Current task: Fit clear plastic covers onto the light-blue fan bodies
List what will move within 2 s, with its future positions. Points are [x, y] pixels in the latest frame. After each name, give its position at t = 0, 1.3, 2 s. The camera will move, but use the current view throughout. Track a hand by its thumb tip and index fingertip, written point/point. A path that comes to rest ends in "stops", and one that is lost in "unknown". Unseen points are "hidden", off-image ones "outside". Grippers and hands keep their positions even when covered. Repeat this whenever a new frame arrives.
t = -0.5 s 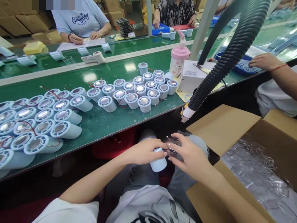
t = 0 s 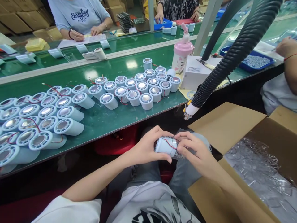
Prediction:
light-blue fan body: [166, 146] [171, 151] [171, 152]
left hand: [173, 162]/[174, 138] [169, 171]/[176, 137] [168, 172]/[176, 139]
right hand: [177, 148]/[179, 157] [182, 159]/[178, 144] [181, 143]/[176, 146]

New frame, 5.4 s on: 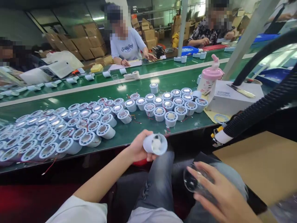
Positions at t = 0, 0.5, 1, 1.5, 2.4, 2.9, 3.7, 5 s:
light-blue fan body: [155, 144] [186, 177] [193, 171] [196, 169] [199, 174] [199, 176] [198, 174] hidden
clear plastic cover: hidden [201, 171] [202, 177] [203, 173] [207, 178] [207, 180] [206, 178] hidden
left hand: [152, 133]/[160, 143] [195, 165]/[191, 174] [196, 194]/[199, 164] [196, 187]/[197, 157] [193, 197]/[206, 161] [192, 199]/[206, 164] [196, 191]/[201, 161] unknown

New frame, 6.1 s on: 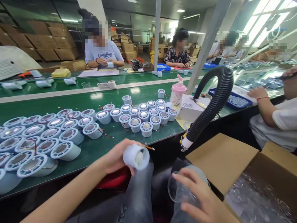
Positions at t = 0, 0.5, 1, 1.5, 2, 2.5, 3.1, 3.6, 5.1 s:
light-blue fan body: [136, 157] [161, 179] [163, 181] [169, 178] [169, 186] [170, 188] [170, 190] [170, 184] hidden
clear plastic cover: [182, 189] [178, 183] [173, 186] [176, 180] [177, 188] [178, 190] [179, 192] [178, 186] hidden
left hand: [136, 141]/[142, 150] [170, 187]/[170, 176] [168, 205]/[172, 172] [170, 195]/[172, 166] [168, 208]/[174, 169] [168, 214]/[175, 172] [168, 216]/[177, 175] [170, 203]/[173, 170] unknown
right hand: [188, 206]/[177, 179] [173, 188]/[174, 193] [174, 184]/[174, 195] [179, 190]/[175, 181] [179, 199]/[176, 178] [181, 186]/[178, 178] [181, 175]/[177, 187] [182, 187]/[178, 175] unknown

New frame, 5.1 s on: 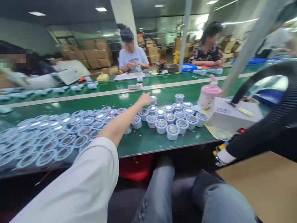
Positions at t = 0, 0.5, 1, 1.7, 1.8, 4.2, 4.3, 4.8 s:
light-blue fan body: hidden [135, 123] [165, 168] [196, 190] [200, 192] [67, 137] [66, 135] [71, 131]
clear plastic cover: hidden hidden [221, 203] [205, 197] [207, 198] [73, 136] [72, 135] [74, 132]
light-blue fan body: [135, 130] [135, 130] [135, 130] [135, 130] [135, 130] [135, 130] [135, 130] [120, 131]

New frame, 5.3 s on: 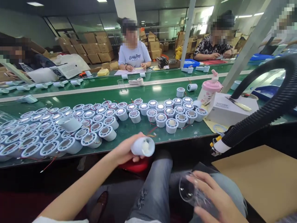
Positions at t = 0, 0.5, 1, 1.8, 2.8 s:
light-blue fan body: [143, 147] [187, 172] [193, 176] [192, 180] [194, 184]
clear plastic cover: [193, 191] [201, 183] [201, 181] [202, 184] [203, 189]
left hand: [145, 133]/[149, 141] [193, 179]/[193, 171] [192, 198]/[198, 167] [191, 204]/[200, 167] [188, 208]/[202, 172]
right hand: [194, 201]/[183, 179] [197, 187]/[195, 186] [211, 174]/[211, 184] [203, 196]/[202, 175] [205, 173]/[199, 184]

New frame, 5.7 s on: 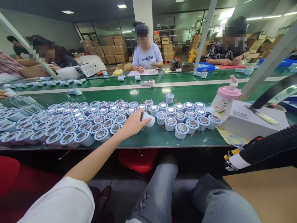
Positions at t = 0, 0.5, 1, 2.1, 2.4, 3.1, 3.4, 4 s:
light-blue fan body: [148, 120] [155, 151] [169, 192] [197, 189] [199, 193] [200, 197] [200, 197] [208, 208]
clear plastic cover: hidden [218, 205] [188, 186] [204, 195] [207, 199] [209, 203] [209, 204] [218, 214]
left hand: [151, 119]/[147, 117] [156, 138]/[160, 150] [179, 178]/[178, 184] [197, 208]/[201, 178] [197, 212]/[203, 179] [196, 220]/[206, 182] [195, 220]/[207, 183] outside/[216, 193]

